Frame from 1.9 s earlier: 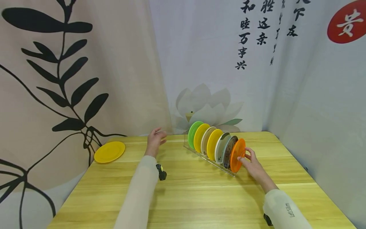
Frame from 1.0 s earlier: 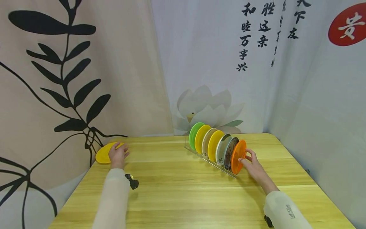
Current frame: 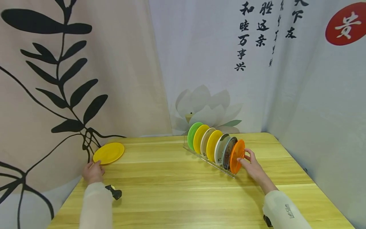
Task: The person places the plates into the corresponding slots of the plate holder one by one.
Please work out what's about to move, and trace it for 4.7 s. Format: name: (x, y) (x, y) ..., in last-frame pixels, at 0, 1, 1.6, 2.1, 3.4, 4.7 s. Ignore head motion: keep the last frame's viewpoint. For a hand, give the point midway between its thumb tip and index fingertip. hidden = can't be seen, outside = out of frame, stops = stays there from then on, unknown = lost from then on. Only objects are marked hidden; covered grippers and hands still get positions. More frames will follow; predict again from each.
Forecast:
yellow plate: (109, 153) (109, 152) (110, 152) (109, 154) (118, 150) (149, 134)
left hand: (93, 161) (97, 158) (101, 158) (101, 159) (105, 155) (135, 138)

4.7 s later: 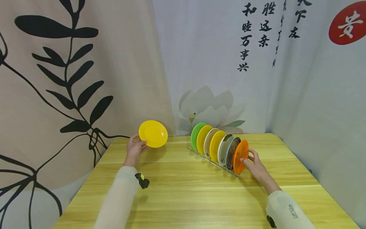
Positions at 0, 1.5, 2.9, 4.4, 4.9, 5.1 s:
yellow plate: (153, 134) (182, 124) (191, 132) (191, 132) (191, 131) (191, 129)
left hand: (140, 138) (170, 126) (177, 126) (208, 151) stops

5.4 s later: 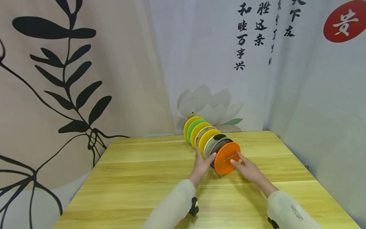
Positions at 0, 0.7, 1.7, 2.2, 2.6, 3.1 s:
yellow plate: (190, 124) (192, 121) (196, 118) (196, 117) (197, 117) hidden
right hand: (231, 156) (230, 147) (221, 152) stops

